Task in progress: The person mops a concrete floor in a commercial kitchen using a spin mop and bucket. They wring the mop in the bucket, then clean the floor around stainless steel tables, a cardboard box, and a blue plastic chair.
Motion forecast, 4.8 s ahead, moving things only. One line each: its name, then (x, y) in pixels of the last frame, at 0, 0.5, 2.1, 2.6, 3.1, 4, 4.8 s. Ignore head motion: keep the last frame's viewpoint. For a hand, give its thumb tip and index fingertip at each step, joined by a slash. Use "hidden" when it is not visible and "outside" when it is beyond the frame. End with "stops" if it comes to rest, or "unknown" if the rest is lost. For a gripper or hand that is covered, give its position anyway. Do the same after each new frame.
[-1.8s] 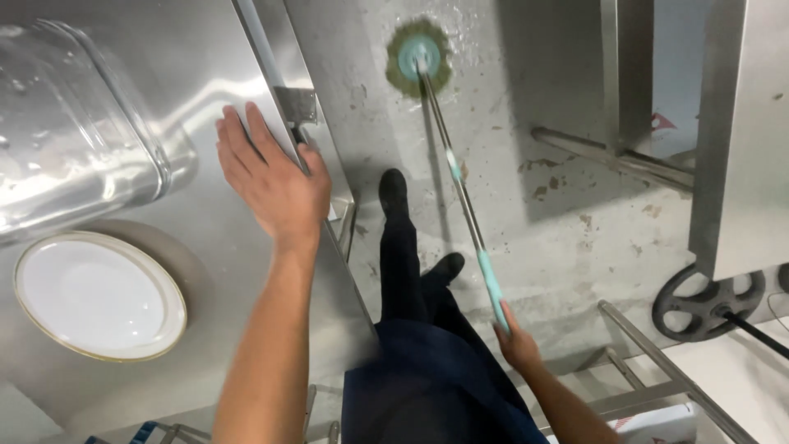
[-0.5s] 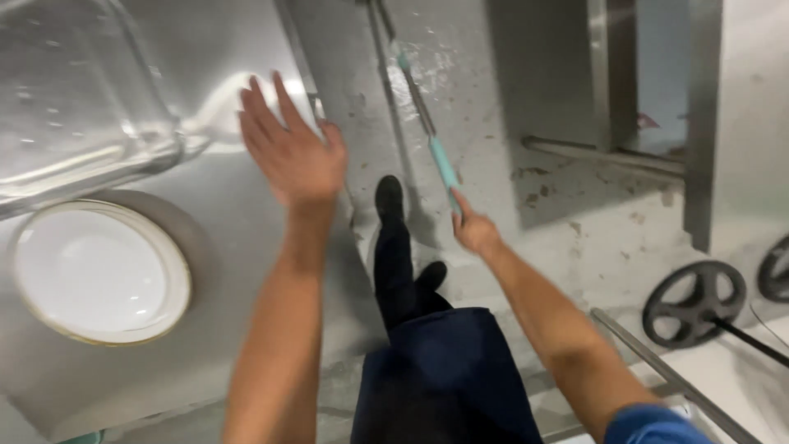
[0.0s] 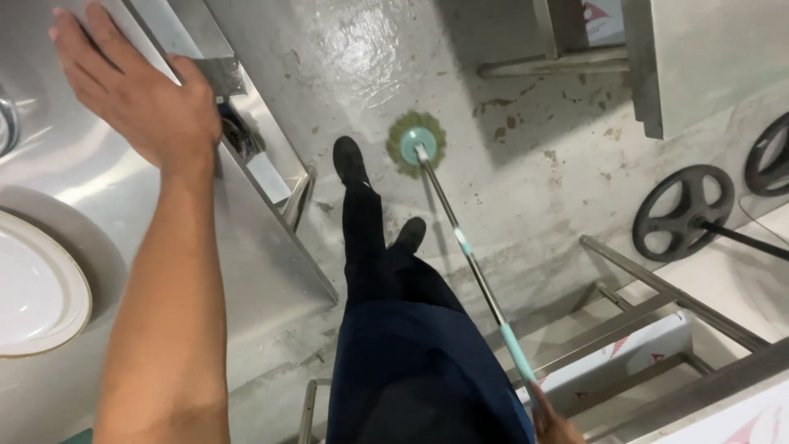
teal spin mop with steel pole: (464, 243) (464, 217) (303, 28) (425, 264) (377, 196) outside (310, 132)
left hand: (172, 80)/(90, 4) (172, 74)/(84, 13) (176, 63)/(86, 18) unknown
right hand: (533, 408)/(533, 378) (523, 376)/(530, 350) (414, 189)/(394, 142) (516, 410)/(509, 393) unknown

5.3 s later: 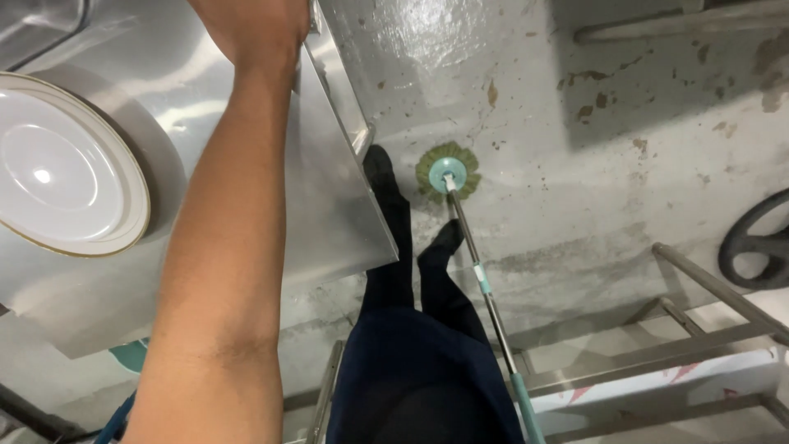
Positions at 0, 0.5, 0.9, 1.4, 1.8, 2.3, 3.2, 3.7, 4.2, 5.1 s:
teal spin mop with steel pole: (412, 107) (441, 132) outside outside outside (457, 236) outside outside outside (462, 338)

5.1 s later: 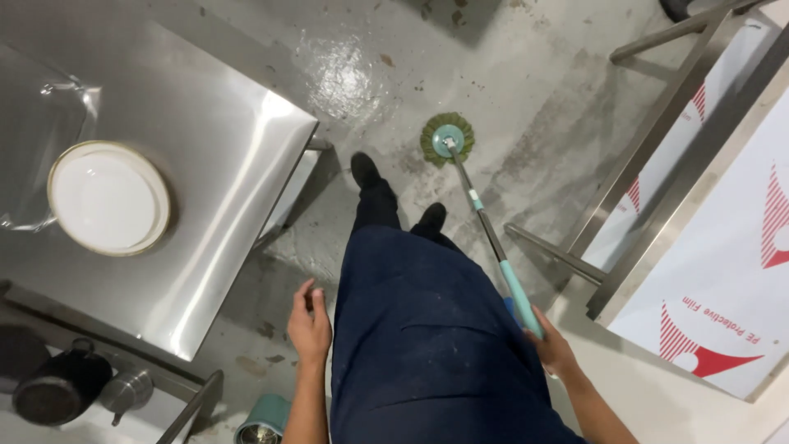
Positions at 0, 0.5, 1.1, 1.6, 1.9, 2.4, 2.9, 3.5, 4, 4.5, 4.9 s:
teal spin mop with steel pole: (476, 201) (456, 188) (404, 209) (402, 286) (406, 319) (385, 306) (382, 243) (408, 203) (376, 268) outside outside
left hand: (318, 291)/(312, 281) (213, 281)/(209, 267) (190, 311)/(195, 296) (266, 347)/(266, 334) (231, 402)/(233, 396) (251, 415)/(255, 409) (194, 376)/(199, 368) (245, 402)/(250, 398) (326, 413)/(328, 407) (324, 405)/(324, 397) (299, 409)/(305, 403)
right hand: (525, 327)/(533, 302) (475, 306)/(491, 281) (406, 315)/(426, 288) (437, 397)/(435, 377) (477, 417)/(474, 370) (448, 333)/(450, 337) (470, 228)/(475, 237) (505, 132)/(518, 132) (388, 272)/(396, 267) outside outside

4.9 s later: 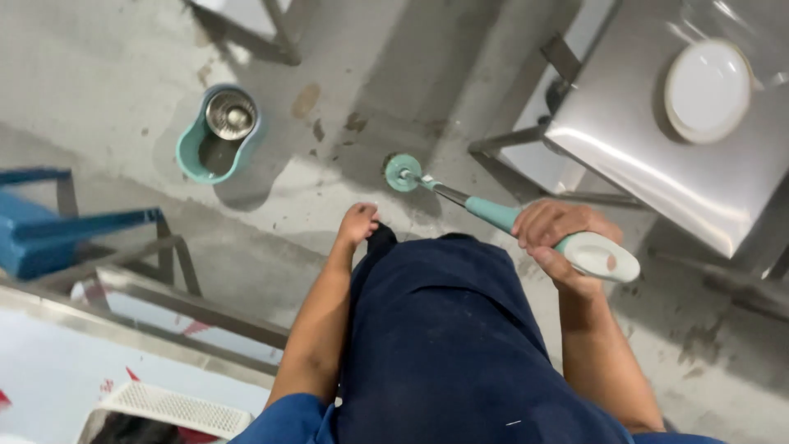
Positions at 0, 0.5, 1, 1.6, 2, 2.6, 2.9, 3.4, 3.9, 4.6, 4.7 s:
teal spin mop with steel pole: (430, 184) (197, 155) (232, 76) (139, 99) outside outside outside (1, 123) (10, 128) (34, 124) (42, 124)
left hand: (374, 206)/(376, 210) (323, 162)/(326, 163) (273, 95)/(275, 92) (210, 117)/(221, 112) (207, 161)/(220, 163) (368, 234)/(375, 231) (349, 202)/(354, 199) (335, 211)/(343, 210) (317, 219)/(326, 218) (310, 219)/(320, 219) (310, 217)/(320, 217)
right hand: (537, 244)/(548, 238) (421, 196)/(423, 153) outside outside outside outside outside outside (8, 77)/outside (13, 47)/outside (30, 50)/(9, 36)

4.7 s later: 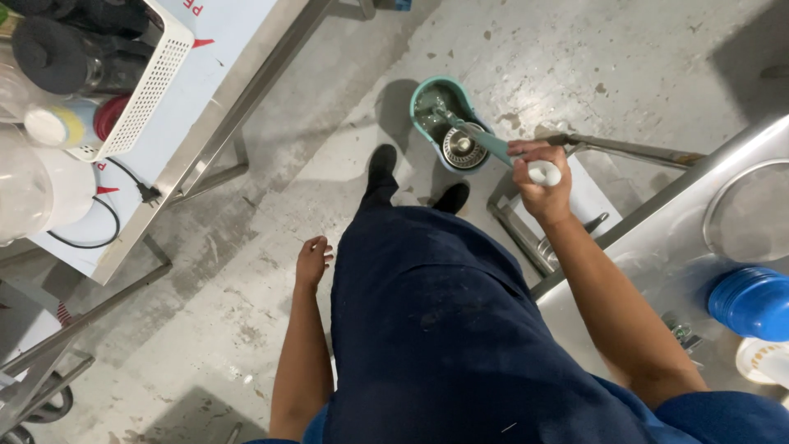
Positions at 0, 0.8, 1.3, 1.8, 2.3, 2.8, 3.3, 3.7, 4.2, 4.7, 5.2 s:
teal spin mop with steel pole: (460, 125) (453, 120) (448, 121) (441, 130) (443, 129) (445, 117) (446, 113) (442, 119) (443, 122) (434, 127) (438, 117)
left hand: (324, 239)/(324, 238) (314, 258)/(315, 258) (304, 269)/(305, 267) (318, 275)/(318, 274) (316, 255)/(315, 254) (325, 255)/(326, 254) (314, 264)/(314, 264) (305, 275)/(305, 274) (314, 273)/(313, 271) (312, 254)/(311, 252) (314, 272)/(314, 271)
right hand: (515, 160)/(530, 157) (491, 149)/(502, 143) (480, 139)/(487, 133) (483, 129)/(492, 129) (520, 128)/(524, 129) (522, 121)/(527, 123) (505, 125)/(510, 126) (495, 132)/(499, 128) (485, 110)/(493, 112) (514, 116)/(513, 128) (510, 127)/(514, 132)

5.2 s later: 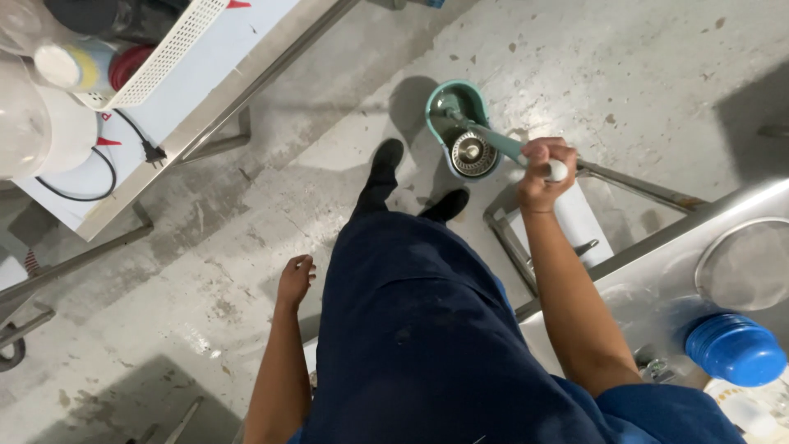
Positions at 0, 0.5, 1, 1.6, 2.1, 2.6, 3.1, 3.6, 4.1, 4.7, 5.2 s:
teal spin mop with steel pole: (471, 125) (473, 122) (470, 122) (467, 130) (477, 154) (485, 183) (504, 213) (518, 215) (528, 195) (526, 189) (506, 185)
left hand: (310, 258)/(309, 257) (306, 250)/(303, 249) (298, 264)/(297, 262) (306, 273)/(304, 272) (318, 220)/(318, 219) (314, 240)/(315, 239) (317, 231)/(316, 228) (317, 235)/(314, 233) (320, 231)/(318, 229) (324, 222)/(322, 221) (315, 232)/(313, 231)
right hand: (543, 147)/(544, 152) (528, 145)/(531, 149) (507, 144)/(509, 142) (487, 141)/(499, 136) (588, 158)/(587, 169) (765, 386)/(738, 361) (754, 434)/(734, 404) (694, 345)/(696, 343) (658, 275)/(652, 276) (617, 254)/(623, 254) (543, 226)/(547, 229)

